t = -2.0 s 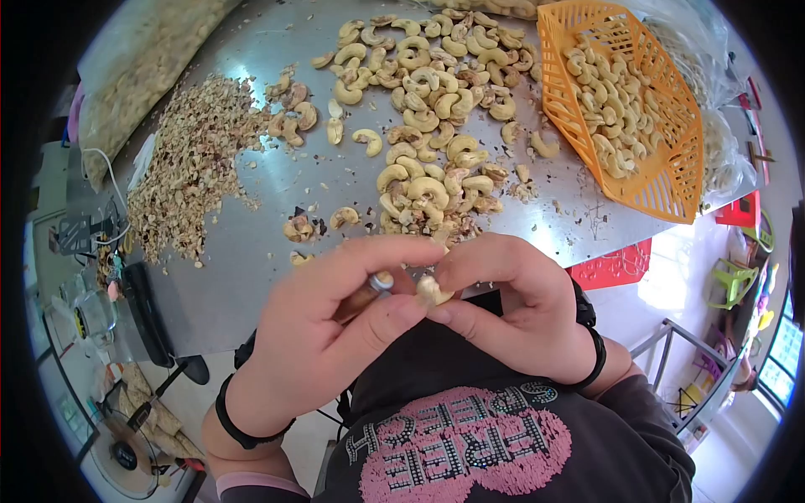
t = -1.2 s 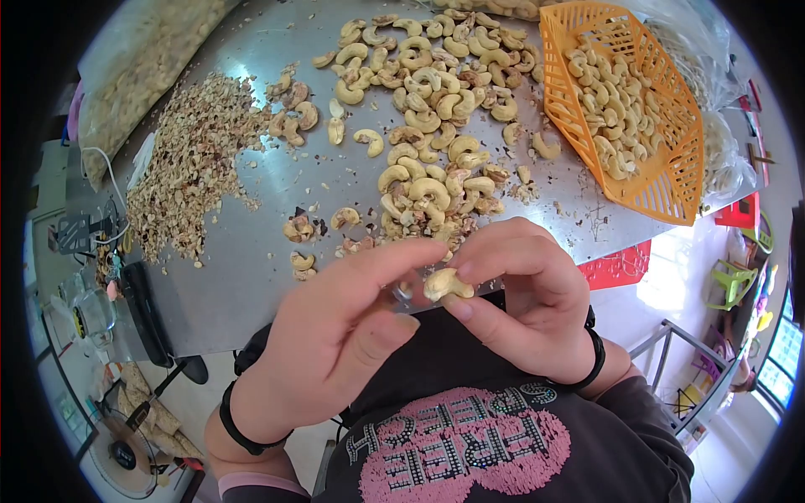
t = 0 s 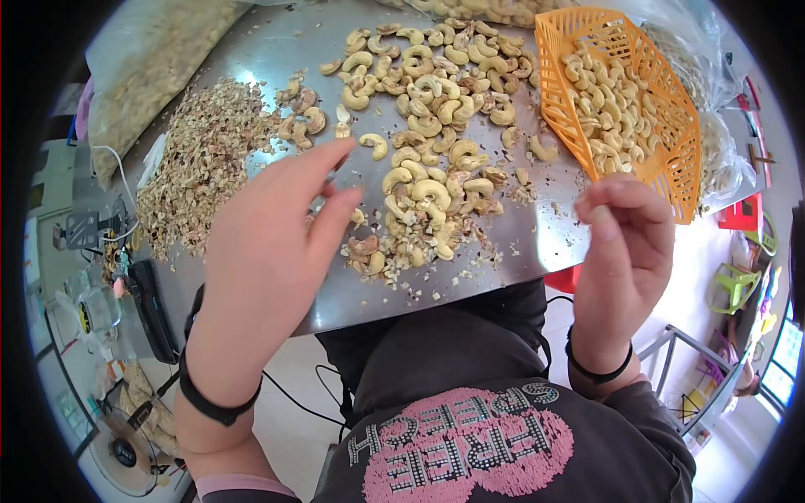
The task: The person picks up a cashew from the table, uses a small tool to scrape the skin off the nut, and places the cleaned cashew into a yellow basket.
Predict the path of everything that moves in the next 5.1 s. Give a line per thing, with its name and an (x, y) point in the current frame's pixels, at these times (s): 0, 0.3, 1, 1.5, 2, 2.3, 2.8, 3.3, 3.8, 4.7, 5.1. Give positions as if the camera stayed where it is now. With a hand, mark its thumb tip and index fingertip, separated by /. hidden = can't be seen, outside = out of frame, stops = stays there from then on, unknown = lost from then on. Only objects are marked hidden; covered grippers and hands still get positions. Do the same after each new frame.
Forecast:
small wooden-handled scraping knife: hidden hidden (415, 249) (409, 241) (437, 266) (453, 297) (447, 294) (441, 291) (422, 278) (388, 254) (377, 268)
pale cashew nut: (395, 177) (397, 167) (440, 266) (454, 267) (474, 252) (484, 256) (482, 269) (479, 279) (464, 291) (446, 264) (439, 273)
left hand: (335, 189)/(340, 147) (383, 182)/(397, 142) (415, 287)/(428, 207) (431, 266)/(422, 213) (434, 274)/(441, 210) (443, 309)/(461, 242) (443, 307)/(468, 262) (433, 306)/(452, 225) (418, 295)/(442, 241) (398, 262)/(417, 229) (415, 281)/(418, 258)
right hand: (593, 221)/(616, 186) (505, 260)/(516, 236) (454, 270)/(444, 250) (464, 291)/(449, 239) (485, 276)/(467, 228) (487, 269)/(473, 218) (478, 298)/(481, 232) (476, 316)/(474, 246) (457, 331)/(463, 259) (461, 287)/(445, 231) (445, 304)/(448, 256)

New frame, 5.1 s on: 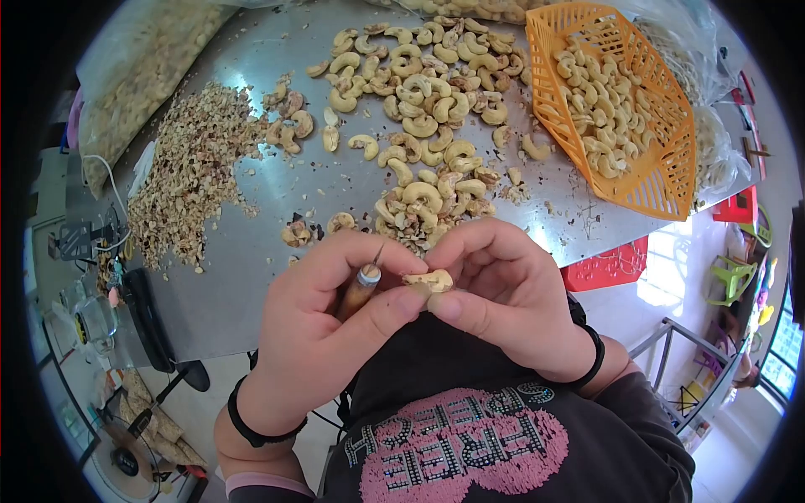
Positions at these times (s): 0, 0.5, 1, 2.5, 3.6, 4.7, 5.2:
small wooden-handled scraping knife: (367, 277) (416, 297) hidden (409, 303) (418, 310) (423, 324) (419, 321)
pale cashew nut: (430, 280) (458, 277) (452, 293) (459, 294) stops
left hand: (406, 289)/(409, 265) (409, 309)/(422, 244) (410, 308)/(437, 251) (406, 319)/(425, 251) (419, 325)/(442, 256) (427, 341)/(450, 273) (416, 325)/(451, 278)
right hand: (437, 312)/(439, 262) (451, 314)/(463, 259) (448, 326)/(463, 272) (463, 327)/(474, 274) (476, 316)/(462, 273) (457, 334)/(456, 286) (446, 331)/(452, 285)

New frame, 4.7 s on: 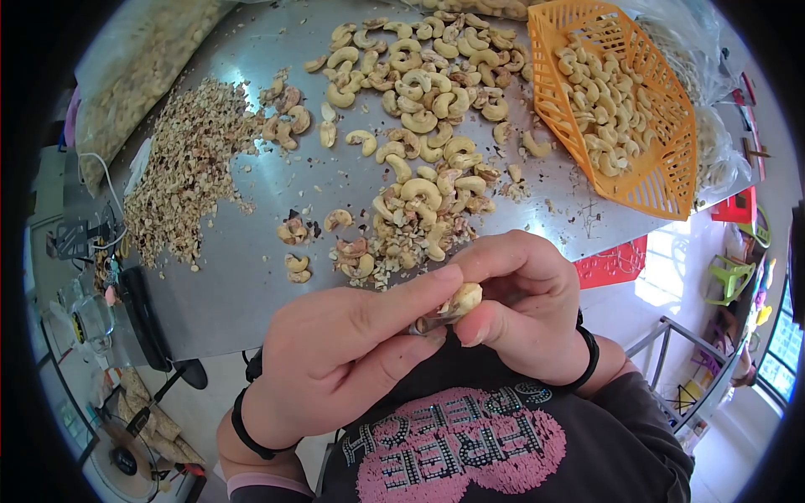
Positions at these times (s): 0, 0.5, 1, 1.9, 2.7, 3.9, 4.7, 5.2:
small wooden-handled scraping knife: (421, 324) (417, 322) (413, 319) hidden hidden hidden (403, 304) (397, 302)
pale cashew nut: (463, 299) (464, 296) (455, 297) (453, 296) (458, 308) (454, 287) (447, 278) (448, 277)
left hand: (426, 342)/(450, 273) (414, 325)/(450, 278) (419, 334)/(444, 262) (414, 321)/(444, 269) (422, 340)/(459, 281) (404, 318)/(436, 263) (402, 321)/(409, 245) (398, 313)/(395, 246)
right hand: (457, 335)/(456, 286) (445, 332)/(452, 285) (456, 321)/(445, 275) (471, 318)/(455, 271) (449, 334)/(451, 287) (460, 299)/(443, 264) (476, 289)/(442, 252) (466, 292)/(442, 255)

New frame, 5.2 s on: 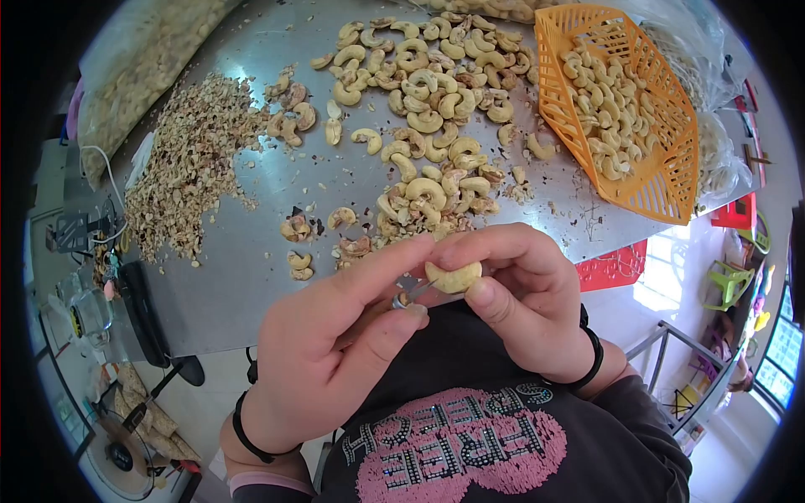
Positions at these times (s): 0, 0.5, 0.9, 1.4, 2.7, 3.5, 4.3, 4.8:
small wooden-handled scraping knife: (402, 301) (423, 313) hidden hidden (416, 252) (344, 225) (375, 194) (379, 274)
pale cashew nut: (454, 277) (457, 286) (523, 252) hidden hidden hidden hidden hidden
plump cashew nut: (426, 189) (426, 189) (426, 189) (426, 189) (487, 249) hidden hidden hidden
curved cashew nut: hidden hidden hidden hidden (415, 185) (415, 185) (392, 195) (457, 268)
left hand: (404, 311)/(401, 244) (427, 333)/(437, 249) (392, 315)/(419, 268) (249, 235)/(260, 189) (448, 270)/(441, 253) (373, 234)/(378, 239) (383, 215)/(377, 185) (429, 289)/(428, 254)
right hand: (472, 291)/(449, 254) (471, 302)/(458, 264) (523, 272)/(506, 245) (672, 177)/(689, 150) (502, 258)/(488, 230) (694, 172)/(607, 119) (493, 262)/(476, 229) (476, 286)/(460, 266)

